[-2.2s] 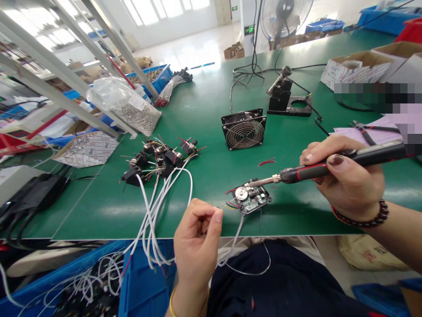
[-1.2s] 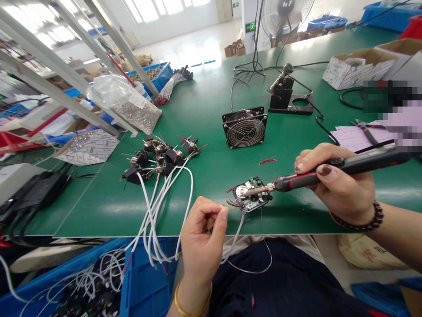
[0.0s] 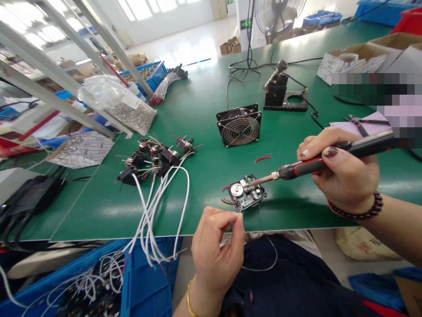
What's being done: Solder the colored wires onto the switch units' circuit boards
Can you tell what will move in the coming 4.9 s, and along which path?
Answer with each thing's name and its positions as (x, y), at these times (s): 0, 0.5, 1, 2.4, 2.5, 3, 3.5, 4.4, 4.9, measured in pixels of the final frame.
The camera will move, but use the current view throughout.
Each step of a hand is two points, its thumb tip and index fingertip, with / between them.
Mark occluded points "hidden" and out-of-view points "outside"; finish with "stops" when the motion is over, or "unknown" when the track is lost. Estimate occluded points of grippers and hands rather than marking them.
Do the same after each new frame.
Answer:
black and red soldering iron: (323, 162) (321, 162) (324, 161) (331, 156) (331, 156) (350, 148) (343, 157) (341, 157) (356, 152)
thin silver solder wire: (273, 266) (274, 264) (274, 264) (277, 263) (277, 262) (283, 263) stops
left hand: (235, 216)/(241, 222) (237, 213)/(242, 220) (234, 212)/(242, 218) (240, 206)/(246, 212) (239, 205)/(246, 212) (242, 226)/(250, 233) (246, 217)/(254, 223) (246, 212)/(253, 218) (246, 219)/(254, 226)
right hand: (320, 151)/(306, 163) (320, 151)/(305, 163) (324, 149)/(309, 161) (324, 146)/(311, 159) (323, 145)/(311, 160) (349, 137)/(338, 148) (336, 145)/(326, 157) (335, 145)/(322, 160) (352, 141)/(341, 153)

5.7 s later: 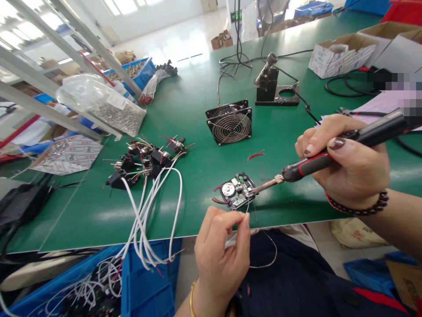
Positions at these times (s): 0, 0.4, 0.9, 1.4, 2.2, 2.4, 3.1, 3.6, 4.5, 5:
black and red soldering iron: (332, 157) (332, 157) (324, 134) (256, 183) (255, 183) (255, 184) (253, 183) (290, 161) (290, 194) (289, 195)
thin silver solder wire: (274, 261) (274, 260) (268, 268) (267, 256) stops
left hand: (240, 216)/(246, 222) (239, 213)/(246, 220) (225, 233)/(231, 248) (210, 196)/(215, 191) (221, 190)/(225, 190) (215, 183)/(221, 189) (227, 198)/(225, 200) (227, 202)/(227, 205) stops
right hand: (325, 145)/(314, 160) (323, 147)/(315, 161) (331, 134)/(315, 131) (247, 209)/(240, 189) (249, 211)/(241, 191) (248, 211)/(241, 192) (248, 210)/(243, 194) (307, 193)/(282, 169) (303, 195)/(288, 199) (295, 197)/(283, 202)

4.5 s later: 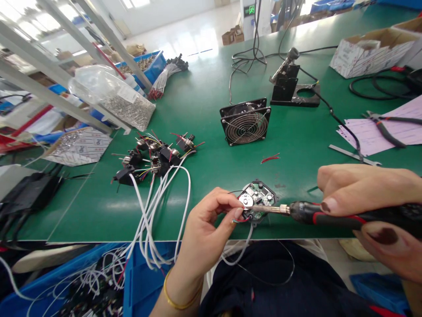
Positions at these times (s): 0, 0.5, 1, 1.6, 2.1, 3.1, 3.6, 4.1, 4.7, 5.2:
black and red soldering iron: (336, 217) (334, 217) (400, 123) (359, 89) (279, 174) (279, 182) (277, 181) (336, 172) (325, 192) (323, 192)
left hand: (242, 209)/(244, 212) (242, 209)/(244, 212) (241, 208)/(241, 213) (237, 207)/(236, 213) (243, 206)/(240, 214) (239, 182)/(241, 187) (248, 193)/(242, 200) (251, 196)/(239, 199) stops
right hand: (361, 222)/(331, 221) (346, 223)/(323, 224) unknown

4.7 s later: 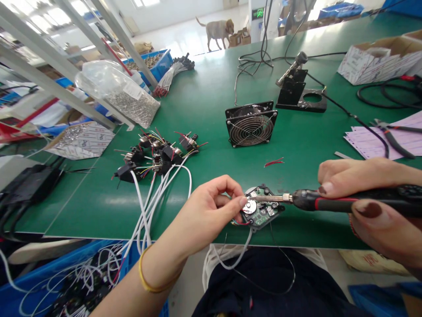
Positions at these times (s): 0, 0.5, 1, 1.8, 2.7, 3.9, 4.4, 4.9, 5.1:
black and red soldering iron: (336, 203) (334, 203) (311, 197) (289, 192) stops
left hand: (253, 200)/(240, 202) (254, 201)/(241, 204) (254, 201)/(241, 202) outside outside/(231, 312) outside (156, 300)/(204, 271) (158, 299)/(206, 270) outside/(214, 314)

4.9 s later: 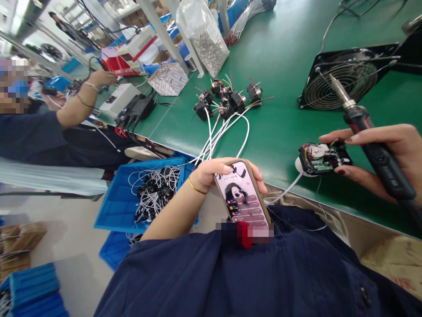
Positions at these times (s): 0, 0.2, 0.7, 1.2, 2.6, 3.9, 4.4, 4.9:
black and red soldering iron: (369, 143) (371, 144) (362, 146) (360, 146) (361, 147) (361, 143) (362, 144) (367, 137)
left hand: (233, 174)/(258, 180) (241, 191)/(265, 199) (277, 171)/(281, 176) (294, 156)/(302, 159) (293, 173)/(303, 174) (281, 166)/(297, 170) (305, 154)/(303, 160) (291, 159)/(293, 163)
right hand: (332, 169)/(345, 147) (330, 169)/(344, 146) (327, 170)/(338, 145) (327, 171)/(334, 145) (326, 171)/(333, 144) (331, 168)/(332, 145) (328, 173)/(339, 142) (329, 171)/(345, 133)

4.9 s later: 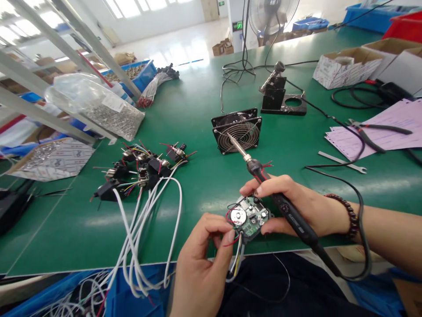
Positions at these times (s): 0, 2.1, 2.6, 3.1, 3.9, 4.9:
black and red soldering iron: (274, 194) (326, 249) (325, 250) (316, 205) (274, 210) (273, 209)
left hand: (231, 230)/(233, 237) (230, 236)/(241, 242) (230, 236)/(241, 242) (231, 236)/(241, 243) (227, 245)/(236, 246) (233, 241)/(236, 248)
right hand: (264, 240)/(257, 199) (323, 259)/(317, 262) (314, 252)/(304, 255) (278, 222)/(269, 214) (258, 233)/(248, 217) (259, 234)/(249, 215)

